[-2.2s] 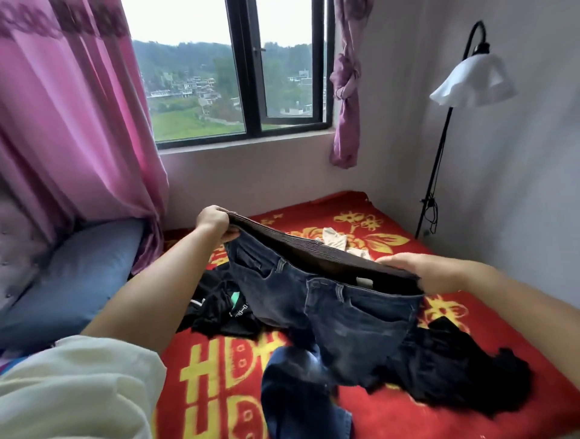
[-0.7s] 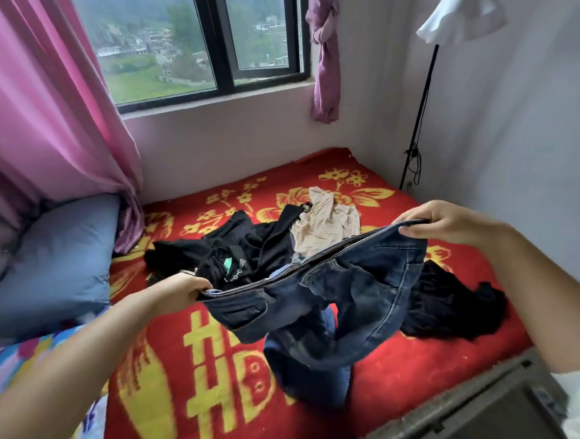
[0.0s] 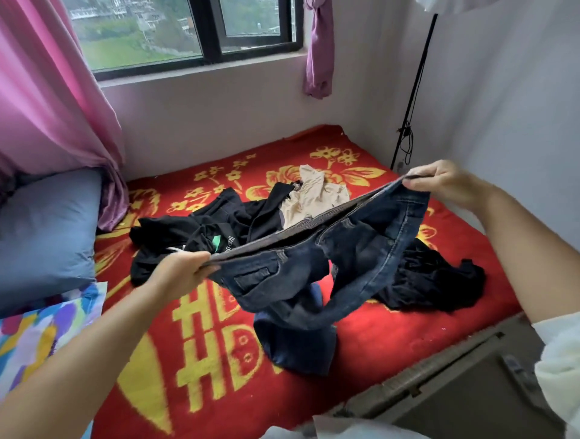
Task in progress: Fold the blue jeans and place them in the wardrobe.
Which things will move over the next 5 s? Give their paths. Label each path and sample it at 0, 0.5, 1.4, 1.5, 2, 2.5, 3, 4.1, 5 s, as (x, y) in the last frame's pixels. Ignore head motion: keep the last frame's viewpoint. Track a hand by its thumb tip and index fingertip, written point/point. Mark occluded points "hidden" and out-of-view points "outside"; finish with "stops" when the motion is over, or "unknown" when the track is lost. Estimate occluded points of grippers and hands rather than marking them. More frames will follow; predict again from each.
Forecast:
blue jeans: (313, 272) (308, 267) (310, 252) (310, 256) (305, 263) (310, 246) (303, 272) (257, 113) (219, 28)
left hand: (217, 263)/(200, 271) (223, 208)/(224, 214) (202, 199)/(189, 208) (204, 207)/(182, 218) (211, 208)/(201, 228) (296, 215)/(284, 194) (281, 239)/(270, 220) outside outside
right hand: (394, 187)/(389, 195) (363, 190)/(369, 202) (401, 205)/(413, 209) (390, 205)/(411, 213) (375, 190)/(377, 201) (329, 179)/(308, 198) (328, 205)/(314, 195) outside outside

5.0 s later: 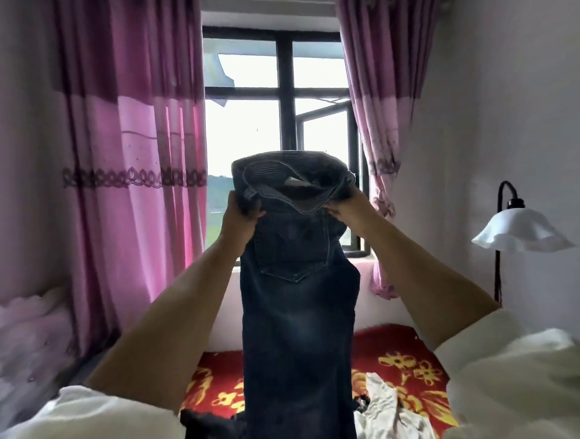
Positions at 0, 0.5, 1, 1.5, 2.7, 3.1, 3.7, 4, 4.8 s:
blue jeans: (297, 294) (300, 302) outside outside outside outside hidden hidden hidden
left hand: (259, 207)/(245, 193) (257, 248)/(251, 227) outside outside unknown
right hand: (320, 204)/(323, 187) (333, 241)/(339, 214) outside outside unknown

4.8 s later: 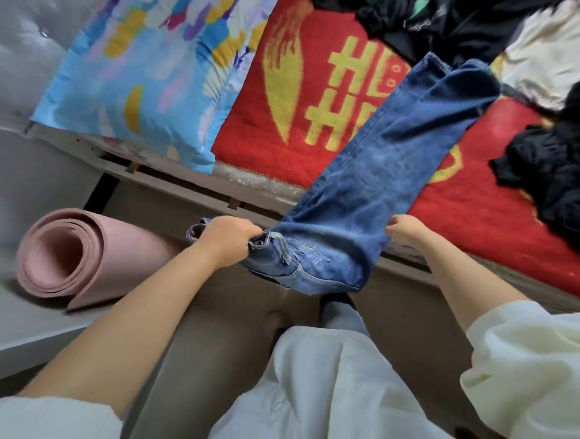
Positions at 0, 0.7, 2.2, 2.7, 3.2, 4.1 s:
blue jeans: (358, 199) (394, 147) (339, 215) (303, 236) (345, 179) (415, 117)
left hand: (257, 233)/(255, 236) (335, 135)/(338, 141) (249, 264)/(253, 272) (226, 292)/(234, 296) (256, 175)/(261, 178) (381, 119)/(365, 109)
right hand: (389, 232)/(388, 235) (453, 83)/(443, 68) (333, 184)/(329, 183) (306, 213)/(294, 193) (367, 250)/(353, 244) (433, 151)/(432, 156)

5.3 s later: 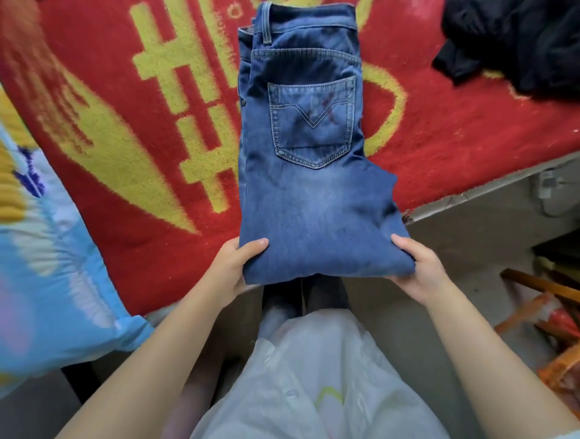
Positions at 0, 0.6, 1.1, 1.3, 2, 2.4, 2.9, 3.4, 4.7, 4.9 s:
blue jeans: (313, 163) (317, 75) (305, 84) (307, 82) (312, 147) (270, 179) outside outside outside hidden
left hand: (272, 242)/(276, 238) (295, 50)/(242, 19) (274, 59)/(239, 41) (279, 68)/(237, 41) (278, 156)/(273, 148) (233, 218)/(213, 209) outside outside outside unknown
right hand: (385, 225)/(375, 240) (330, 63)/(349, 21) (315, 66)/(323, 44) (320, 64)/(330, 35) (348, 159)/(340, 167) (309, 181)/(302, 175) outside unknown

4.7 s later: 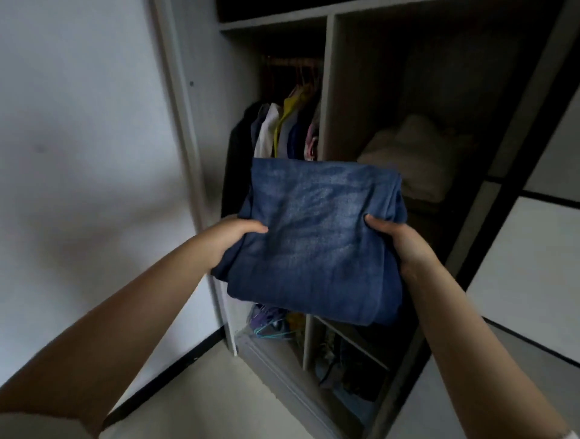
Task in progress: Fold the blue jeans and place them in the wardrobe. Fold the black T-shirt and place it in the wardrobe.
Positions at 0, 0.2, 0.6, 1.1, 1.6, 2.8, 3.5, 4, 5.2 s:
blue jeans: (317, 237) (353, 191) (413, 126) (443, 100) (418, 140) (397, 120) hidden hidden hidden
left hand: (270, 232)/(275, 229) (311, 184)/(314, 177) (385, 115)/(374, 108) (415, 91)/(413, 87) (404, 112)/(415, 91) (379, 143)/(387, 136) outside unknown
right hand: (360, 218)/(360, 217) (393, 175)/(400, 179) (449, 98)/(462, 103) (487, 57)/(497, 78) (443, 109)/(451, 97) (412, 139)/(422, 134) unknown

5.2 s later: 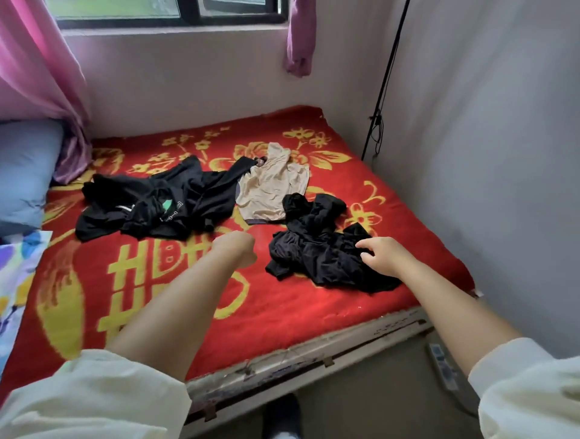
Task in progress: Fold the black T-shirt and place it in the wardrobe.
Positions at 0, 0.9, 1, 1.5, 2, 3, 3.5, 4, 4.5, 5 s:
black T-shirt: (331, 259) (325, 252) (326, 255) (323, 267) (313, 280) (301, 280) (288, 280) (251, 225) (232, 384) outside
left hand: (246, 250)/(243, 252) (287, 261)/(280, 244) (290, 268)/(286, 250) (280, 273)/(272, 278) (263, 292)/(258, 284) (242, 313)/(247, 310) (221, 329)/(225, 314) (186, 223)/(172, 223) outside/(113, 396) outside
right hand: (363, 253)/(354, 243) (331, 267)/(344, 254) (335, 265)/(344, 263) (343, 311)/(336, 315) (324, 300)/(323, 297) (265, 262)/(255, 256) (253, 255)/(257, 249) (271, 155)/(279, 161) (338, 285)/(342, 280) (277, 282)/(277, 279)

